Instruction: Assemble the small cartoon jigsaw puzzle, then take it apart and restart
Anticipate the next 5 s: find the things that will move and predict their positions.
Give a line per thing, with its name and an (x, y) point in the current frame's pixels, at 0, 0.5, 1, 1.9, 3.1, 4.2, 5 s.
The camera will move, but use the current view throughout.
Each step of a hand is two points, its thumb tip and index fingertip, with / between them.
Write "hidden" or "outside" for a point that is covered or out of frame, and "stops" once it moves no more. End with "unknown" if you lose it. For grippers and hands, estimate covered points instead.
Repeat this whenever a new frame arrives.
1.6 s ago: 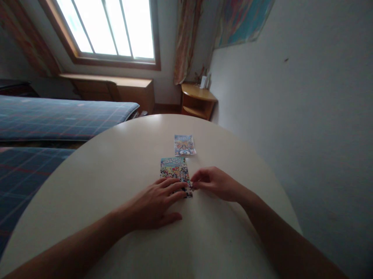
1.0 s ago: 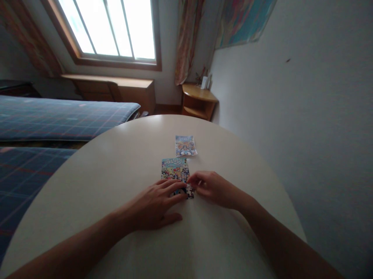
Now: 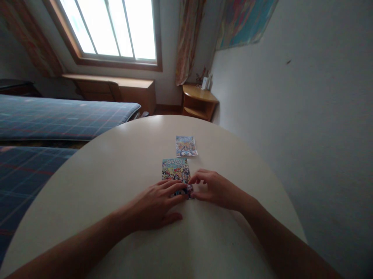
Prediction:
small cartoon jigsaw puzzle: (176, 175) (176, 175) (176, 175) (181, 184) (180, 186) (195, 181) (225, 147)
left hand: (181, 216)/(190, 198) (179, 218)/(192, 197) (177, 199)/(185, 196) (173, 189)/(179, 175) (164, 171)/(167, 164) stops
right hand: (192, 194)/(189, 187) (194, 199)/(190, 195) (193, 200)/(192, 200) (192, 199)/(190, 180) (177, 191)/(179, 172) (158, 218)/(167, 186) (207, 153)/(209, 145)

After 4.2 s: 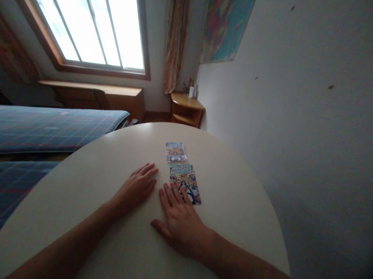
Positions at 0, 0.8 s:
small cartoon jigsaw puzzle: (184, 183) (211, 150)
right hand: (150, 223)/(158, 190) (195, 157)/(197, 150)

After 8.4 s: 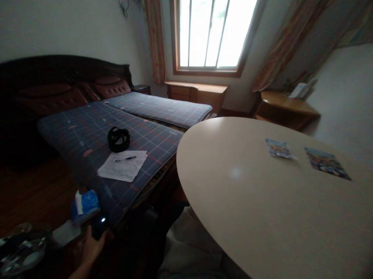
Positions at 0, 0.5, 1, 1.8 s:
black smartphone: (99, 226) (105, 214) (158, 188) (167, 189)
white tissue: hidden hidden (212, 238) (201, 238)
left hand: (105, 227)/(94, 222) (114, 218)/(96, 211) (164, 197)/(144, 180) (173, 196)/(154, 180)

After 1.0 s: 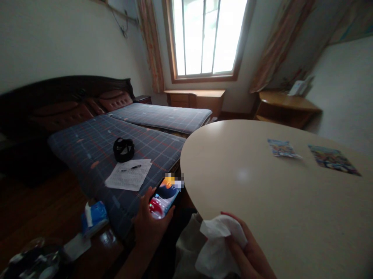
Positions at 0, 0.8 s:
black smartphone: (164, 196) (173, 196)
white tissue: (220, 244) (209, 245)
left hand: (170, 204)/(151, 188) (180, 203)/(160, 188)
right hand: (227, 229)/(219, 217) (220, 228)/(211, 212)

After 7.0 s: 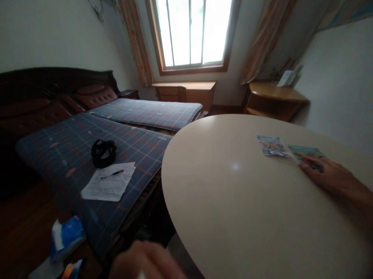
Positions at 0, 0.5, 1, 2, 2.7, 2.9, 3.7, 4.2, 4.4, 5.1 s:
small cartoon jigsaw puzzle: (309, 157) (271, 203) (251, 191) (262, 184) (259, 184) (258, 188) (256, 183) (258, 188) stops
right hand: (299, 162)/(304, 158) (281, 227)/(269, 203) (264, 215)/(250, 181) (273, 195)/(269, 168) (272, 178)/(268, 166) (272, 178)/(270, 167) (270, 177)/(265, 169) (264, 177)/(260, 174) (268, 176)/(262, 178) (271, 174)/(266, 183)

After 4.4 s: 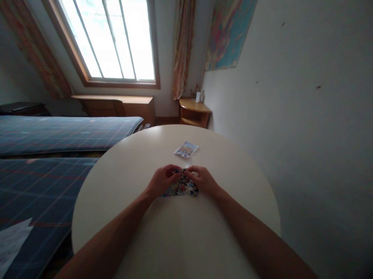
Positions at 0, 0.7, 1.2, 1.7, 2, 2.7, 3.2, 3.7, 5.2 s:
left hand: (181, 174)/(181, 170) (181, 174)/(182, 173) (180, 173)/(180, 170) (179, 169)/(178, 169) (175, 171)/(177, 169) (180, 175)/(181, 175) (181, 175)/(181, 179) (180, 174)/(178, 179) (179, 174)/(182, 174)
right hand: (184, 172)/(183, 175) (186, 170)/(186, 178) (189, 169)/(188, 168) (180, 180)/(180, 179) (181, 178)/(180, 178) (182, 174)/(182, 174) (183, 177)/(182, 173) (182, 179)/(184, 175) (184, 176)/(186, 173)

